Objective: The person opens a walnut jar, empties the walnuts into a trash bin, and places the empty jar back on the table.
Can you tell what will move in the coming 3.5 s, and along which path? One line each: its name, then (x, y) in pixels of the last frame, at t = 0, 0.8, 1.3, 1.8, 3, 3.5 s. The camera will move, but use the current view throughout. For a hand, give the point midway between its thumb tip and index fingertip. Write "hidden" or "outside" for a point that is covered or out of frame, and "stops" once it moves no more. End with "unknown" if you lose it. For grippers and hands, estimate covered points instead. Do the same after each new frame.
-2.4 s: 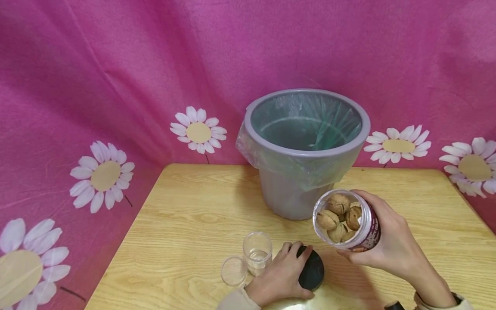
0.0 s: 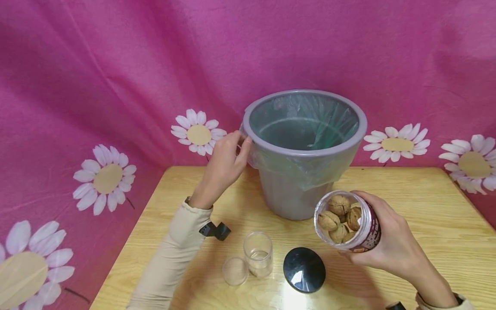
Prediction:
clear plastic jar with dark label: (347, 221) (347, 219) (355, 209) (373, 187) (377, 106) (362, 94)
bunch of walnuts: (339, 219) (340, 216) (348, 205) (364, 181) (364, 103) (346, 100)
right hand: (348, 220) (347, 217) (354, 208) (369, 190) (375, 111) (365, 100)

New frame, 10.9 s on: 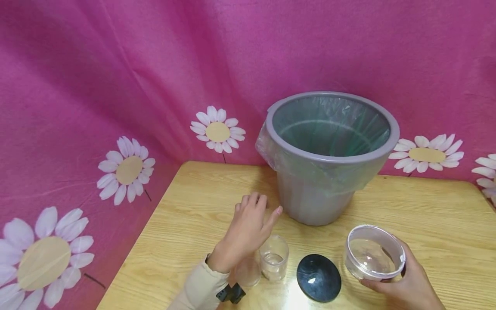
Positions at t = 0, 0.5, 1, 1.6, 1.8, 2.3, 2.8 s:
clear plastic jar with dark label: hidden (366, 258) (365, 262) (359, 264) (359, 265) (367, 266) (375, 274)

